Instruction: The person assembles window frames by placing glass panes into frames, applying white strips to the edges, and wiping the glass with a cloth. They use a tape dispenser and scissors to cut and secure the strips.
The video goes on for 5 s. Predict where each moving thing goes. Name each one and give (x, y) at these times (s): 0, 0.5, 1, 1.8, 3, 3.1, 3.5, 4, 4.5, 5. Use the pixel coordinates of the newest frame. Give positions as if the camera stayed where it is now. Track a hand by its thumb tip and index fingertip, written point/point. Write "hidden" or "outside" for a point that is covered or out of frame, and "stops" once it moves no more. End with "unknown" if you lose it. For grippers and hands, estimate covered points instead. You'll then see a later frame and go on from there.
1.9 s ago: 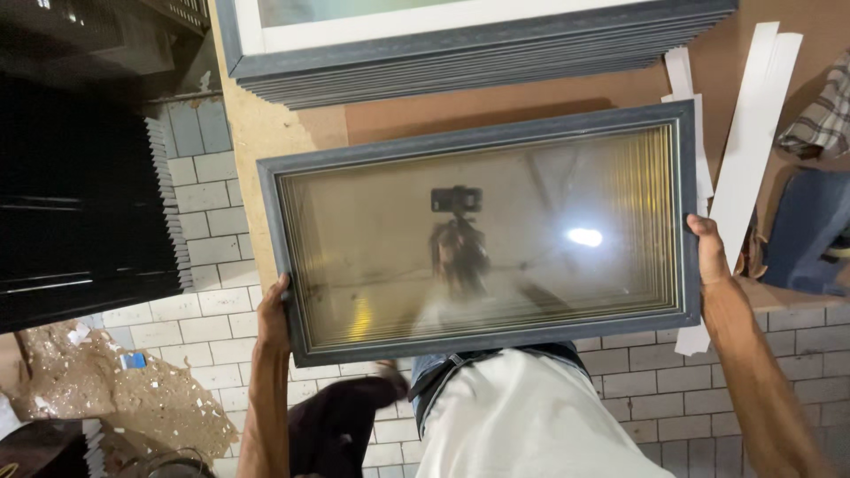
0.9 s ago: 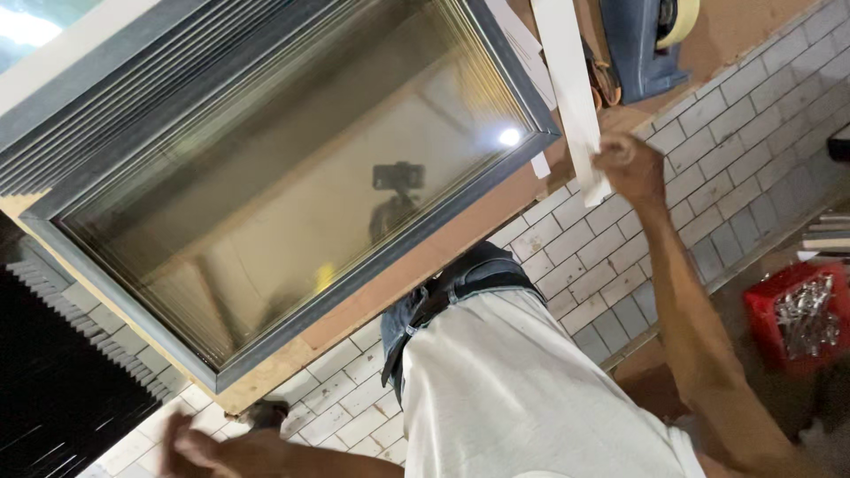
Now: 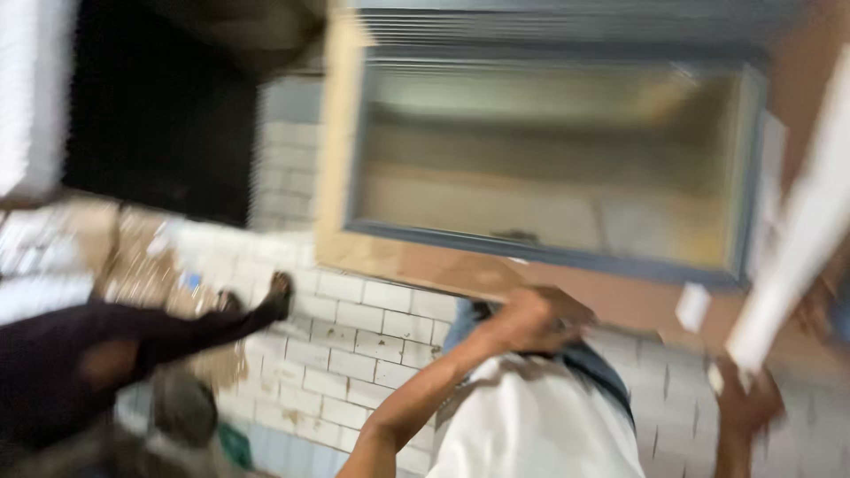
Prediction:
long white strip: (801, 219) (792, 222) (784, 226) (802, 222) (555, 68) (555, 69) (545, 82) (545, 66) stops
long white strip: hidden hidden hidden hidden hidden hidden hidden (802, 236) (809, 230) (722, 218)
left hand: (580, 333)/(588, 315) (566, 311)/(571, 294) (540, 322)/(550, 299) (657, 337)/(659, 305) (428, 91)/(400, 59) (428, 86)/(400, 57) (427, 74)/(372, 58) (506, 210)/(502, 180) (546, 280)/(552, 261) (696, 268)/(708, 265)

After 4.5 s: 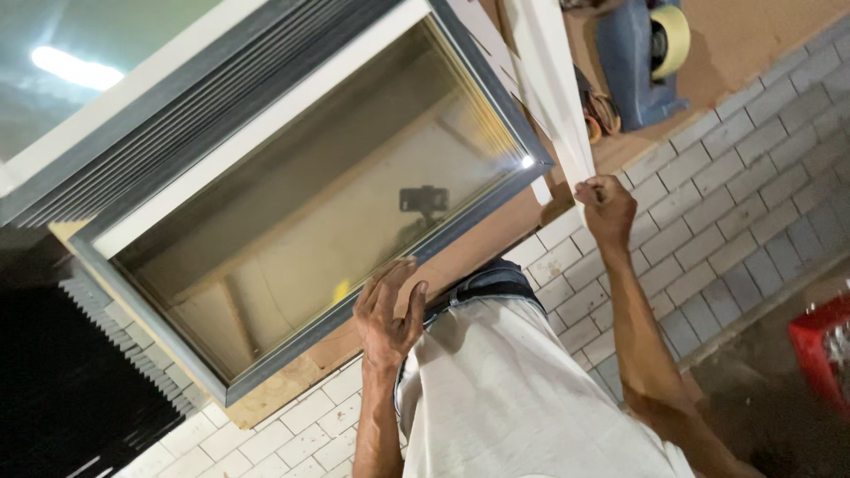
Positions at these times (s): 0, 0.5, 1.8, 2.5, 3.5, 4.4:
long white strip: (555, 73) (490, 136) (371, 255) (379, 245) stops
bundle of long white strips: (547, 60) (547, 60) (547, 60) (547, 60) outside (553, 45)
left hand: (422, 281)/(413, 264) (503, 190)/(511, 175) (252, 356)/(227, 358) (260, 365)/(246, 363) (385, 251)/(384, 243) (378, 215)/(378, 209)
right hand: (578, 186)/(585, 181) (527, 244)/(533, 233) (520, 148)/(528, 134) (577, 144)/(581, 124) (544, 122)/(552, 100) (507, 62)/(517, 53)

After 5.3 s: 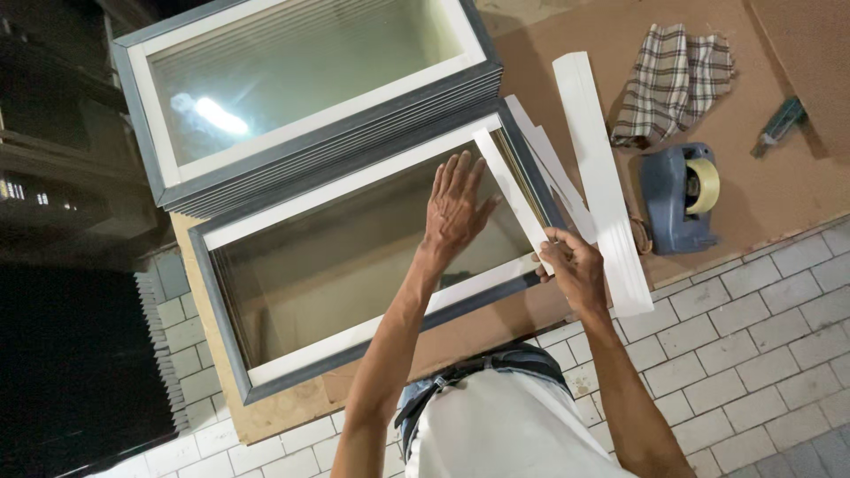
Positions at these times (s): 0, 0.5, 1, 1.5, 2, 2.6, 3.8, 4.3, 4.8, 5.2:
short white strip: (513, 199) (527, 203) (526, 202) (529, 195) stops
blue tape dispenser: (679, 198) (679, 198) (679, 198) (679, 198) (697, 212) (716, 217) stops
piece of clear tape: hidden hidden hidden hidden hidden hidden (703, 260) (528, 237) (493, 245) (491, 197)
left hand: (497, 197)/(480, 160) (515, 188)/(501, 147) (519, 194)/(496, 149) (500, 215)/(489, 167) (479, 235)/(471, 196) (482, 246)/(476, 217) (513, 271)/(512, 253) (530, 259)/(518, 233) (488, 259)/(491, 248) (481, 202)/(480, 195)
right hand: (542, 246)/(544, 233) (609, 256)/(621, 236) (659, 306)/(670, 292) (677, 277)/(729, 265) (669, 266)/(702, 259) (728, 260)/(724, 256) (702, 283)/(700, 269) (566, 261)/(542, 243) (522, 271)/(502, 253) (530, 220)/(531, 192)

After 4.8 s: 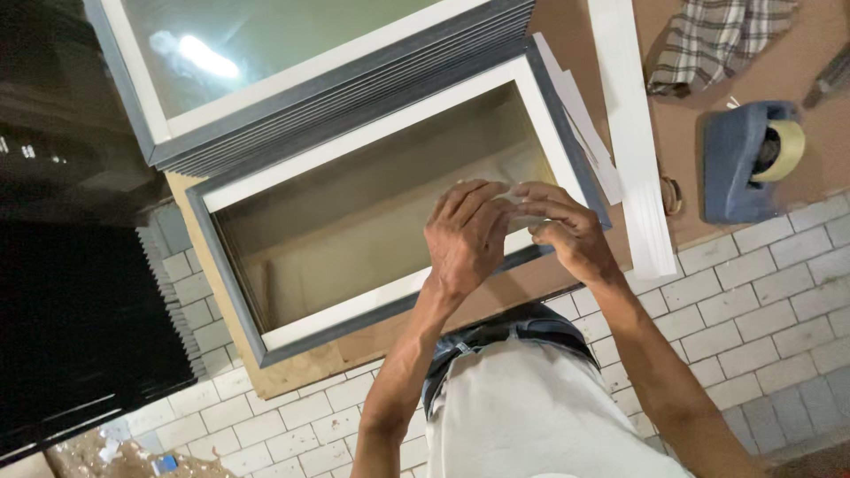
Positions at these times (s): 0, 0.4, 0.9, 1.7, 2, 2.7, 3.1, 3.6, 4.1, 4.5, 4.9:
piece of clear tape: (511, 199) (510, 144) (504, 90) (505, 83) (507, 84) (513, 74) (502, 80) hidden hidden hidden hidden
left hand: (507, 215)/(511, 203) (499, 149)/(499, 142) (505, 94)/(507, 88) (498, 88)/(502, 79) (492, 93)/(501, 79) (501, 80)/(504, 63) (490, 93)/(484, 63) (504, 113)/(509, 74) (489, 113)/(483, 69) (493, 183)/(487, 144) (431, 232)/(416, 214)
right hand: (541, 227)/(519, 207) (550, 169)/(552, 137) (531, 139)/(527, 116) (533, 141)/(526, 116) (532, 142)/(527, 117) (523, 107)/(512, 78) (520, 102)/(505, 75) (625, 152)/(637, 118) (776, 248)/(786, 235) (748, 217)/(743, 214) (757, 233)/(753, 231)

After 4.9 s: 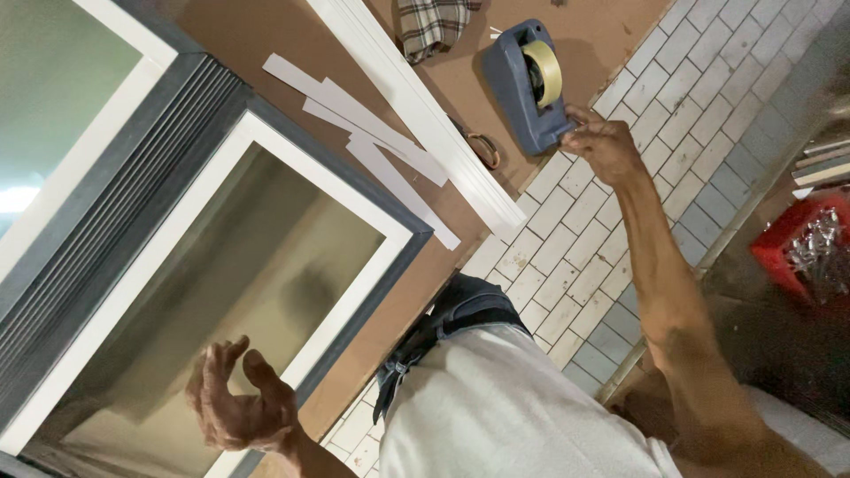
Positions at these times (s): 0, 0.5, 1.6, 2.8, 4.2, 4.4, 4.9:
piece of clear tape: hidden (567, 144) (393, 259) (401, 241) (392, 241) stops
left hand: (244, 347)/(215, 343) (357, 300)/(345, 288) (383, 270)/(381, 264) (384, 269)/(390, 230) (398, 242)/(396, 237) (400, 245)/(392, 235) (401, 246)/(389, 229)
right hand: (568, 137)/(565, 136) (570, 153)/(567, 150) (443, 271)/(407, 213) (434, 260)/(427, 252) (490, 276)/(485, 265) (485, 268)/(480, 259) (494, 260)/(489, 245)

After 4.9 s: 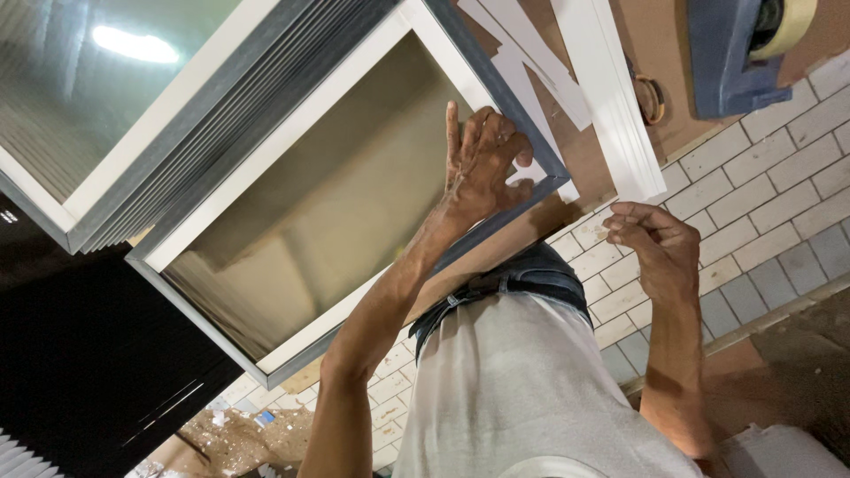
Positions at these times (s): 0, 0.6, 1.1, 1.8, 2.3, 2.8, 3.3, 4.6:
bundle of long white strips: (602, 60) (602, 60) (602, 60) (602, 60) (602, 60) (602, 60) (610, 33) (630, 46)
left hand: (524, 185)/(521, 163) (532, 177)/(518, 165) (520, 185)/(517, 161) (562, 186)/(523, 145) (507, 105)/(452, 28) (488, 94)/outside (530, 249)/(515, 225) (527, 271)/(521, 256)
right hand: (618, 227)/(617, 210) (623, 225)/(622, 209) (625, 224)/(624, 211) (632, 217)/(635, 200) (658, 229)/(667, 211) (701, 204)/(710, 184) (605, 167)/(643, 126) (552, 176)/(570, 157)

